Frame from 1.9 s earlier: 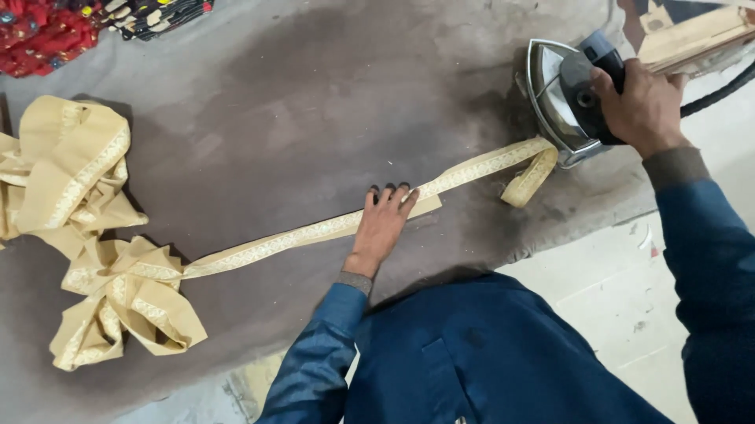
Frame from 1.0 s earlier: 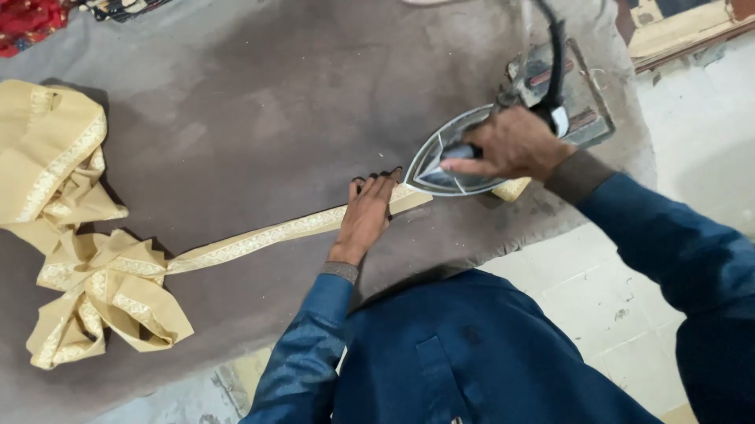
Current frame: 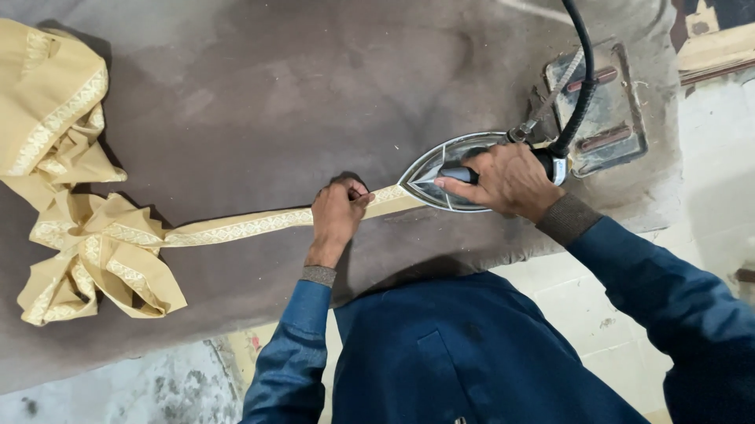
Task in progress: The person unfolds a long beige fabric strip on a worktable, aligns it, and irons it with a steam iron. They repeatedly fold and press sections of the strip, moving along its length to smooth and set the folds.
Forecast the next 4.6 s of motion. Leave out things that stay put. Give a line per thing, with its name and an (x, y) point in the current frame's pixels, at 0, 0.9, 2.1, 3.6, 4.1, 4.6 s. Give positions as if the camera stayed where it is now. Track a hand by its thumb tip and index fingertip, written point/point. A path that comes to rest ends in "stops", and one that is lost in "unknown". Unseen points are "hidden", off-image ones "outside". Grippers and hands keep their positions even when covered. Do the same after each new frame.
steam iron with black handle: (474, 174) (434, 189) (360, 219) (277, 241) (245, 249) (245, 253)
long beige embroidered fabric strip: (309, 217) (307, 218) (271, 231) (199, 254) (186, 253) (181, 261)
left hand: (370, 200)/(367, 200) (329, 206)/(321, 210) (267, 227)/(263, 227) (175, 254)/(179, 255) (151, 259)/(141, 259) (163, 253)/(158, 246)
right hand: (440, 188)/(472, 181) (393, 197)/(430, 202) (313, 226)/(357, 220) (232, 241)/(282, 240) (196, 253)/(251, 243) (197, 256)/(251, 243)

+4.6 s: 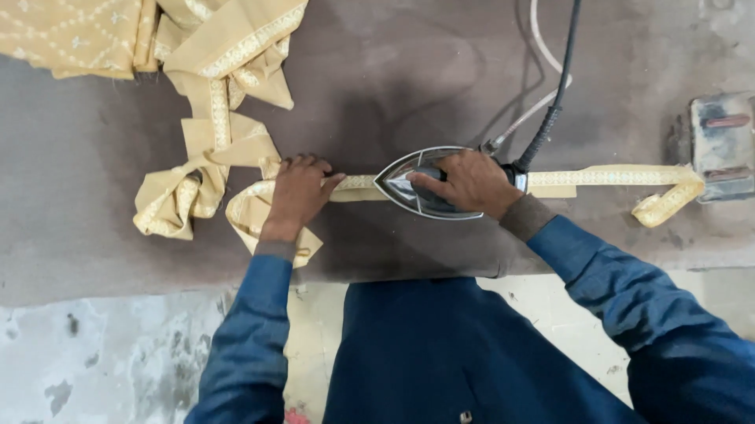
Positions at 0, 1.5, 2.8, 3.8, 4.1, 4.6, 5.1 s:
steam iron with black handle: (446, 184) (488, 188) (446, 173) (402, 171) (396, 171) (391, 174) (385, 174)
long beige embroidered fabric strip: (348, 187) (362, 185) (358, 183) (302, 180) (298, 181) (268, 186) (259, 183)
left hand: (338, 175)/(327, 169) (366, 175)/(357, 179) (357, 174)/(344, 179) (283, 176)/(285, 175) (284, 178)/(285, 175) (186, 186)/(144, 191) (202, 188)/(205, 171)
right hand: (409, 175)/(440, 179) (474, 177)/(492, 184) (422, 164)/(452, 173) (378, 166)/(411, 181) (371, 167)/(403, 182) (366, 170)/(414, 185) (365, 171)/(414, 180)

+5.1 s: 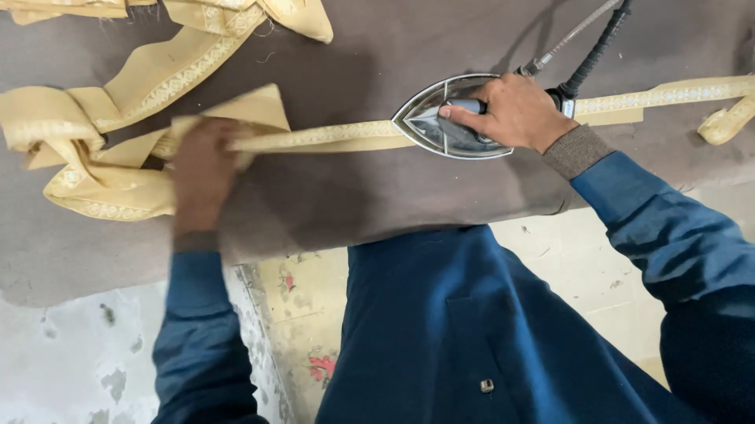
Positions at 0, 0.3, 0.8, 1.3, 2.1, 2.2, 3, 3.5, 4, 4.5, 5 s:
steam iron with black handle: (468, 115) (464, 118) (457, 120) (450, 118) (438, 118) (438, 120) (395, 121) (351, 121) (334, 126) (305, 128) (537, 112)
long beige embroidered fabric strip: (307, 140) (326, 141) (338, 142) (325, 143) (299, 143) (300, 145) (295, 146) (271, 148) (269, 150) (230, 155) (375, 132)
left hand: (244, 152)/(244, 131) (304, 152)/(321, 123) (337, 134)/(326, 122) (310, 133)/(291, 136) (282, 139)/(275, 142) (280, 138)/(273, 143) (267, 140)/(281, 137) (256, 144)/(249, 143) (247, 149)/(246, 138) (171, 72)/(181, 58) (371, 100)/(324, 68)
right hand: (445, 114)/(504, 120) (441, 114)/(489, 123) (432, 115)/(487, 127) (423, 118)/(448, 127) (413, 113)/(441, 120) (412, 112)/(436, 118) (361, 112)/(423, 122) (316, 122)/(381, 129) (292, 132)/(342, 135) (247, 146)/(299, 138) (506, 118)/(527, 114)

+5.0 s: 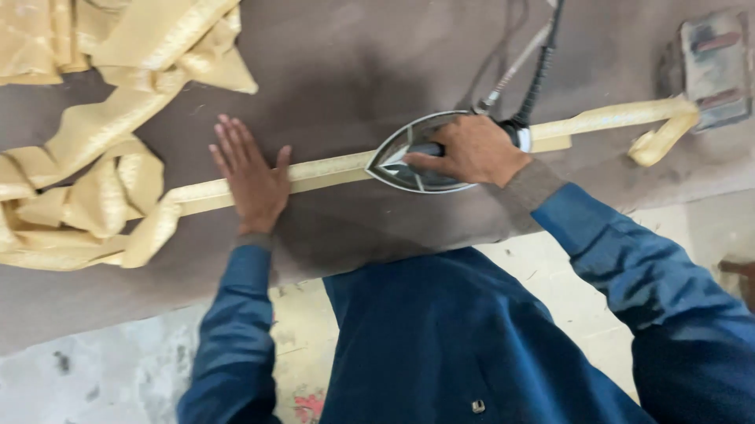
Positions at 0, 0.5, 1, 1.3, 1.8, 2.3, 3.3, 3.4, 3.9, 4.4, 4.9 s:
steam iron with black handle: (439, 152) (561, 136) (564, 139) (582, 136) outside outside (533, 128) (524, 135) (485, 145) (442, 159) (436, 160)
long beige embroidered fabric strip: (301, 175) (315, 173) (331, 174) (370, 170) (434, 160) (503, 157) (362, 187) (344, 193) (277, 199) (310, 192) (318, 188)
left hand: (289, 147)/(240, 121) (298, 147)/(249, 119) (347, 150)/(311, 127) (413, 151)/(386, 126) (575, 140)/(567, 119) outside (330, 193)/(309, 181) (316, 191)/(301, 187) (276, 190)/(269, 198) (304, 184)/(294, 179) (326, 177)/(321, 177)
right hand: (406, 159)/(435, 153) (545, 135)/(548, 130) (543, 128)/(558, 135) (564, 118)/(576, 133) outside outside (512, 133)/(528, 125) (503, 140)/(515, 130) (468, 148)/(482, 138) (415, 167)/(437, 162) (409, 166)/(431, 163)

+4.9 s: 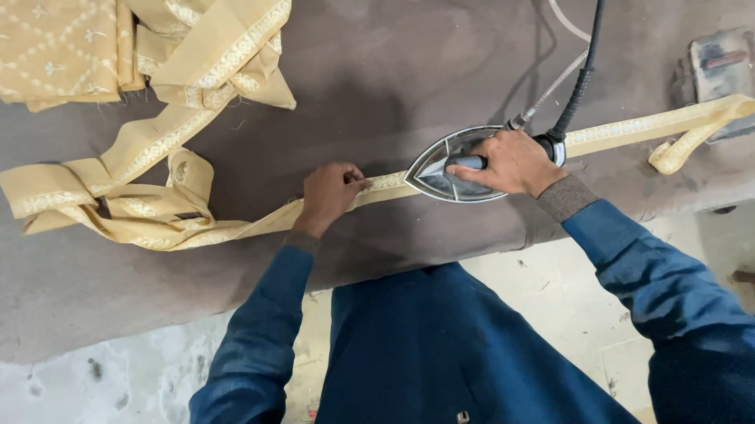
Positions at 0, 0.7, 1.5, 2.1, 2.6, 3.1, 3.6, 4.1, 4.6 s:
steam iron with black handle: (477, 164) (445, 169) (411, 176) (385, 181) (372, 189) (349, 191) (447, 167) (561, 155) (563, 153)
long beige embroidered fabric strip: (372, 188) (348, 190) (293, 200) (248, 206) (222, 218) (205, 213) (371, 187) (438, 169) (459, 167)
left hand: (369, 181)/(363, 181) (346, 178)/(340, 180) (292, 194)/(288, 193) (260, 189)/(255, 194) (271, 215)/(250, 191) (197, 162)/(225, 152) (352, 157)/(339, 133) (390, 157)/(347, 129) (489, 143)/(448, 110)
right hand: (452, 170)/(470, 167) (414, 168)/(443, 178) (358, 179)/(400, 186) (311, 185)/(355, 190) (288, 196)/(332, 194) (279, 222)/(324, 209) (417, 181)/(453, 175) (576, 148)/(583, 145) (593, 145)/(600, 144)

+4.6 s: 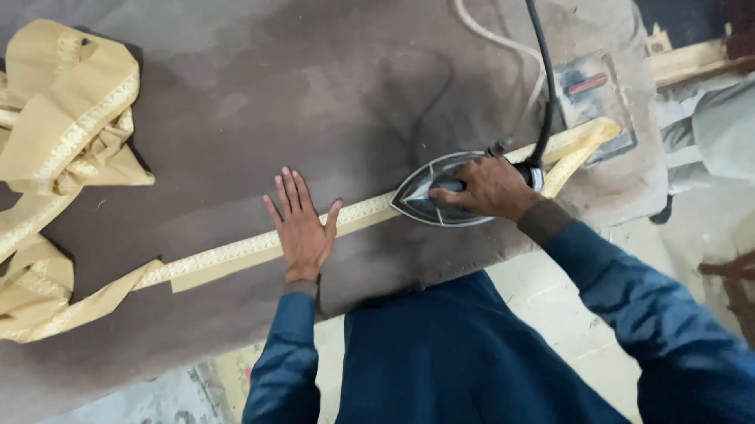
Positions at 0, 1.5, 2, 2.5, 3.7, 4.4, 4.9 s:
steam iron with black handle: (460, 188) (594, 90) (602, 96) (611, 93) stops
long beige embroidered fabric strip: (265, 249) (387, 215) (458, 268) (388, 221) (211, 227) (244, 213) (261, 187)
left hand: (344, 201)/(301, 172) (482, 207)/(470, 204) (481, 253)/(477, 252) (459, 197)/(464, 184) (195, 255)/(181, 268) (216, 252)/(219, 231) (214, 222)/(205, 214)
right hand: (443, 196)/(456, 191) (630, 30)/(642, 74) (638, 36)/(644, 83) (460, 202)/(463, 206) (349, 120)/(357, 97) (389, 107)/(398, 92) (441, 137)/(443, 135)

